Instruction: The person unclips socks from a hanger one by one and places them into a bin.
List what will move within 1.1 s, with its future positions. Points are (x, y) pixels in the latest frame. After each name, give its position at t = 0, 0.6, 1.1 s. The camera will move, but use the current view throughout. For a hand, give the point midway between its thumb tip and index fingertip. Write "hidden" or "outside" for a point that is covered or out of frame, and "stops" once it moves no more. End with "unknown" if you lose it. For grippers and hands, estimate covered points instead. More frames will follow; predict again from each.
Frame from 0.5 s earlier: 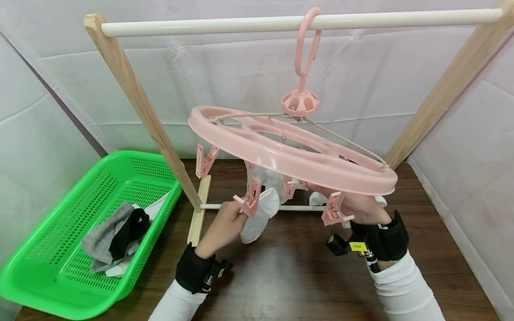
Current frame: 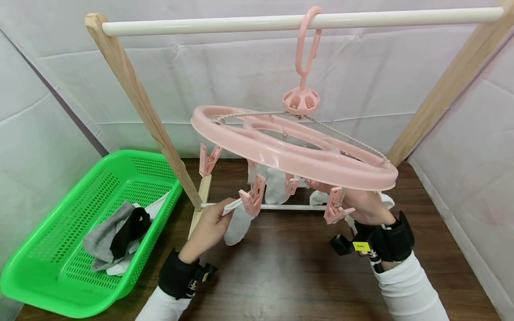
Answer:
white sock: (238, 221) (224, 218) hidden
left hand: (241, 206) (224, 209) unknown

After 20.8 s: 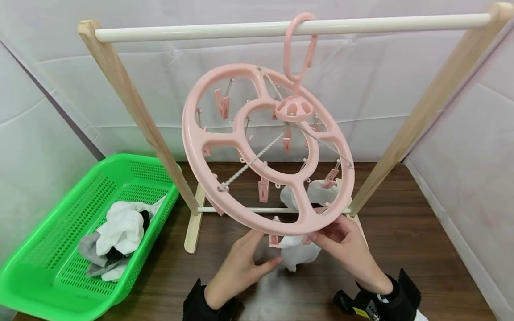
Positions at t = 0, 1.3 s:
white sock: (299, 251) (269, 263)
left hand: (283, 238) (269, 249)
right hand: (310, 222) (292, 230)

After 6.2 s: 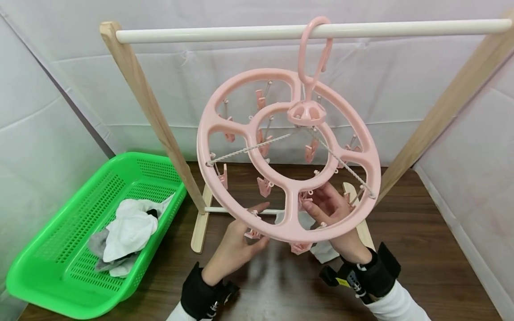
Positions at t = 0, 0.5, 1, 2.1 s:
left hand: (272, 219) (287, 223) (280, 231) unknown
right hand: (303, 190) (294, 197) (294, 194) unknown

